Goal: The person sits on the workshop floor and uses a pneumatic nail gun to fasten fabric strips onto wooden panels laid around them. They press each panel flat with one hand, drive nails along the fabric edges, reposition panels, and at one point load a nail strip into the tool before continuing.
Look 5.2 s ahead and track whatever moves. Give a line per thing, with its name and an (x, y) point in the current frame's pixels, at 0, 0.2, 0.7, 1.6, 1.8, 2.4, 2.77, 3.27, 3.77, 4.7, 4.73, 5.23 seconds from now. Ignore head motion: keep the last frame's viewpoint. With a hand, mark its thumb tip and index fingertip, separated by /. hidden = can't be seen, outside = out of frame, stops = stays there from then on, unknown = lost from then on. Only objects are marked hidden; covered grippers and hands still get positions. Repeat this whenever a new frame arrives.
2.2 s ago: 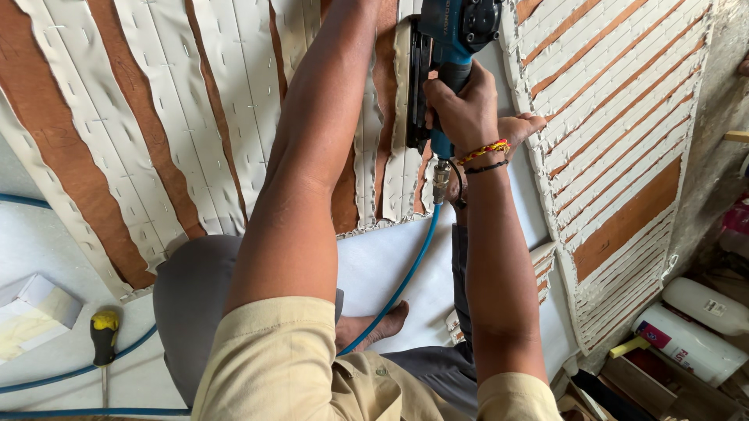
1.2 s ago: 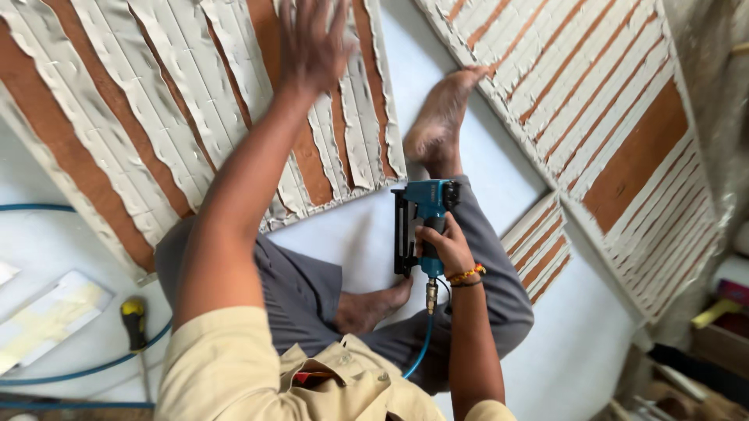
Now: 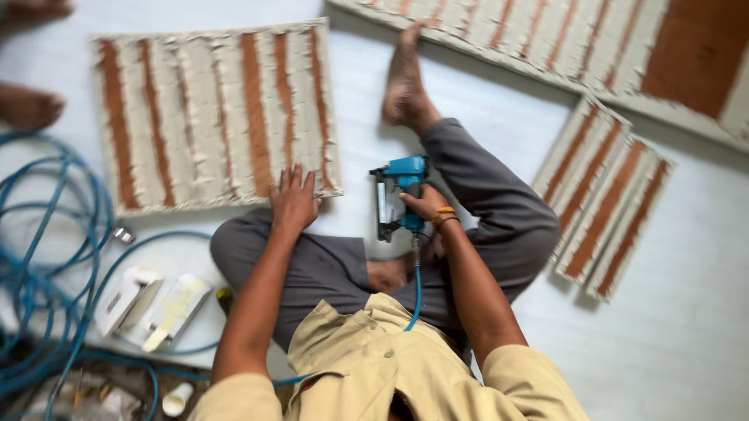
narrow fabric-wrapped wooden slat: (589, 175) (589, 175) (589, 175) (585, 178) (565, 168) (590, 97) (372, 117) (352, 113) (357, 114) (355, 127) (355, 128) (356, 142)
left hand: (317, 201)/(309, 170) (335, 199)/(319, 168) (373, 226)/(367, 213) (424, 215)/(414, 194) (374, 173)/(365, 160) (342, 141)/(333, 102) (339, 139)/(325, 107) (337, 131)/(325, 114) (341, 119)/(329, 100) (339, 118)/(328, 91) (338, 117)/(327, 91) unknown
right hand: (398, 196)/(411, 193) (446, 192)/(453, 181) (550, 224)/(555, 224) (546, 178)/(538, 181) (533, 187)/(562, 172) (526, 180)/(591, 146) (367, 144)/(392, 119) (352, 139)/(371, 118) (361, 143)/(375, 130) (360, 148)/(374, 133) stops

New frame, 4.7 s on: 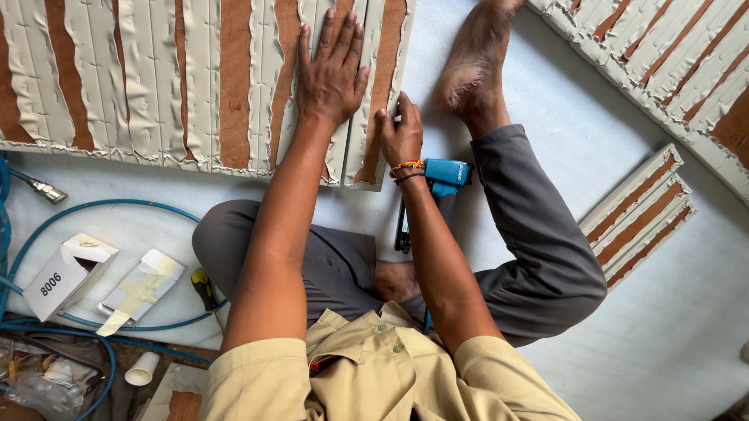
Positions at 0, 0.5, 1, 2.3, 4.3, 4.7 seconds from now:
blue pneumatic nail gun: (439, 193) (439, 193) (439, 193) (439, 193) (407, 9) (403, 2)
narrow fabric-wrapped wooden slat: (382, 80) (378, 98) (378, 93) (382, 69) (383, 60) (383, 60)
blue air hose: (426, 322) (426, 322) (426, 322) (426, 322) (378, 195) (380, 194)
right hand: (382, 108)/(402, 91) (381, 110)/(401, 92) (379, 110)/(398, 90) (374, 108)/(393, 84) outside outside

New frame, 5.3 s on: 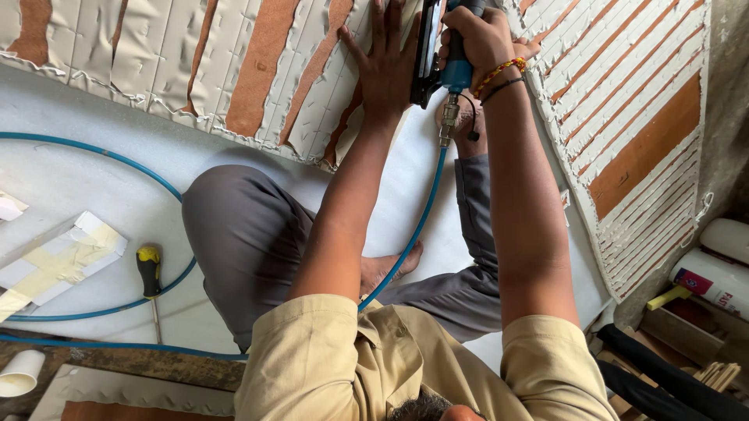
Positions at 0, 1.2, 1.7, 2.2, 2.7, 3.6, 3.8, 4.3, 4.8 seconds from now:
blue pneumatic nail gun: (445, 44) (445, 197) (398, 187) (403, 182) (417, 190) (398, 199) (387, 198) (400, 200) (444, 197)
fabric-striped wooden panel: (217, 53) (217, 53) outside outside (264, 71) stops
narrow fabric-wrapped wooden slat: (404, 70) (404, 70) (396, 47) (386, 40) (397, 112) stops
blue air hose: (419, 232) (412, 323) (392, 311) (391, 307) (393, 318) (384, 320) (373, 318) (371, 317) (401, 320)
left hand: (427, 46)/outside (326, 192)/(366, 134) outside outside (304, 168)/(366, 128) (320, 165)/(393, 139) (319, 163)/(396, 144) (336, 169)/(407, 144) (366, 157)/(370, 152)
right hand: (451, 13)/(446, 19) (438, 205)/(450, 198) (394, 192)/(405, 189) (398, 188)/(408, 184) (409, 195)/(423, 192) (387, 217)/(401, 193) (373, 216)/(379, 205) (384, 219)/(382, 220) (427, 214)/(444, 197)

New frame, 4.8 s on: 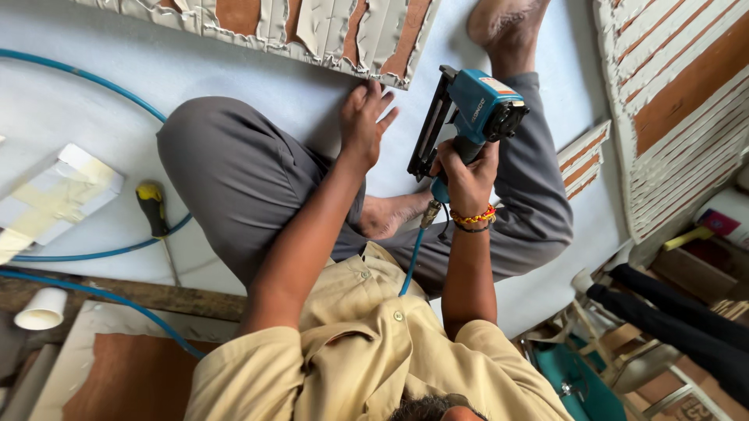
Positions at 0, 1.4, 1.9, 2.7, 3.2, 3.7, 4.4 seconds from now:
blue pneumatic nail gun: (466, 126) (443, 94) (435, 88) (420, 88) (417, 108) (413, 108) outside
fabric-striped wooden panel: (275, 23) (294, 30) (300, 32) (300, 30) (307, 29) (307, 34) outside
narrow fabric-wrapped wooden slat: (410, 33) (421, 7) outside outside (424, 1) (421, 6) outside
blue air hose: (413, 261) (420, 249) (413, 248) (398, 249) (400, 258) (400, 258) (410, 213)
left hand: (375, 80)/(380, 75) (393, 85)/(388, 89) (388, 81)/(390, 86) (387, 78)/(383, 89) (393, 84)/(388, 91) (391, 84)/(386, 90) (406, 77)/(396, 55)
right hand: (445, 147)/(465, 126) (423, 125)/(426, 124) (419, 118)/(423, 112) (407, 113)/(410, 105) (403, 133)/(405, 134) (399, 133)/(400, 136) (467, 0)/(467, 1)

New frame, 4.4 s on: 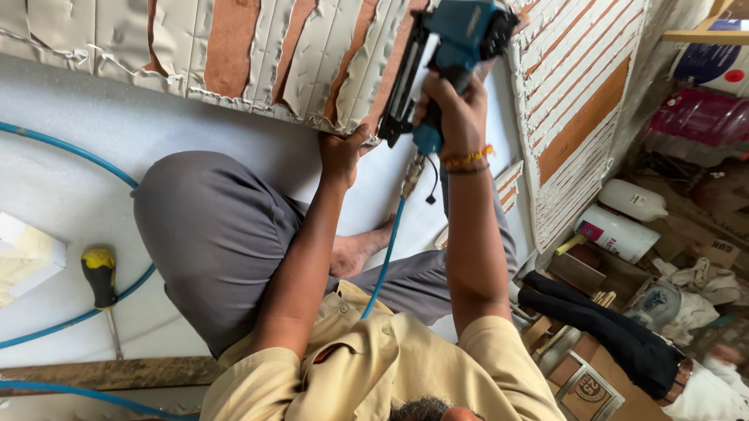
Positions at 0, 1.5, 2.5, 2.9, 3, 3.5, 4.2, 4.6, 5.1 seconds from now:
blue pneumatic nail gun: (447, 68) (424, 49) (407, 98) (405, 101) (404, 102) (424, 168) (391, 183) stops
fabric-striped wooden panel: (228, 41) (222, 45) (232, 54) (228, 58) (230, 59) (216, 43) outside outside outside
narrow fabric-wrapped wooden slat: (396, 53) (401, 39) (413, 23) (411, 26) (409, 28) (393, 56) (381, 61) (379, 58) (374, 52)
narrow fabric-wrapped wooden slat: (498, 215) (498, 215) (498, 215) (498, 215) (498, 215) (498, 215) (498, 215) (498, 215) (480, 226)
blue air hose: (386, 260) (380, 248) (378, 274) (378, 275) (380, 275) (388, 294) (350, 285) stops
left hand: (367, 128)/(355, 106) (372, 122)/(369, 108) (369, 119)/(366, 108) (367, 119)/(362, 103) (367, 120)/(355, 96) (361, 114)/(353, 95) (288, 104)/(272, 69) (273, 91)/(265, 70) (271, 90)/(269, 91)
right hand: (433, 80)/(432, 79) (412, 59)/(413, 56) (395, 112)/(397, 104) (392, 117)/(392, 110) (390, 117)/(392, 112) (422, 169)/(424, 165) (419, 194)/(424, 181) (461, 216)/(470, 220) (440, 203)/(459, 217)

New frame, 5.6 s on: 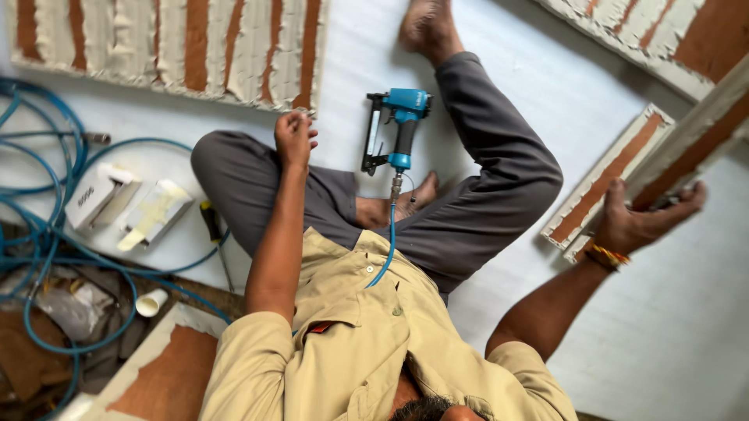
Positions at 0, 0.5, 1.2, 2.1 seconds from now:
narrow fabric-wrapped wooden slat: (691, 152) (488, 97) (449, 128) (345, 45)
left hand: (305, 113)/(303, 114) (324, 128)/(318, 120) (378, 175)/(359, 121) (315, 33)/(309, 4)
right hand: (613, 191)/(694, 182) (539, 182)/(574, 145) (515, 148)/(497, 101) (342, 62)/(350, 51)

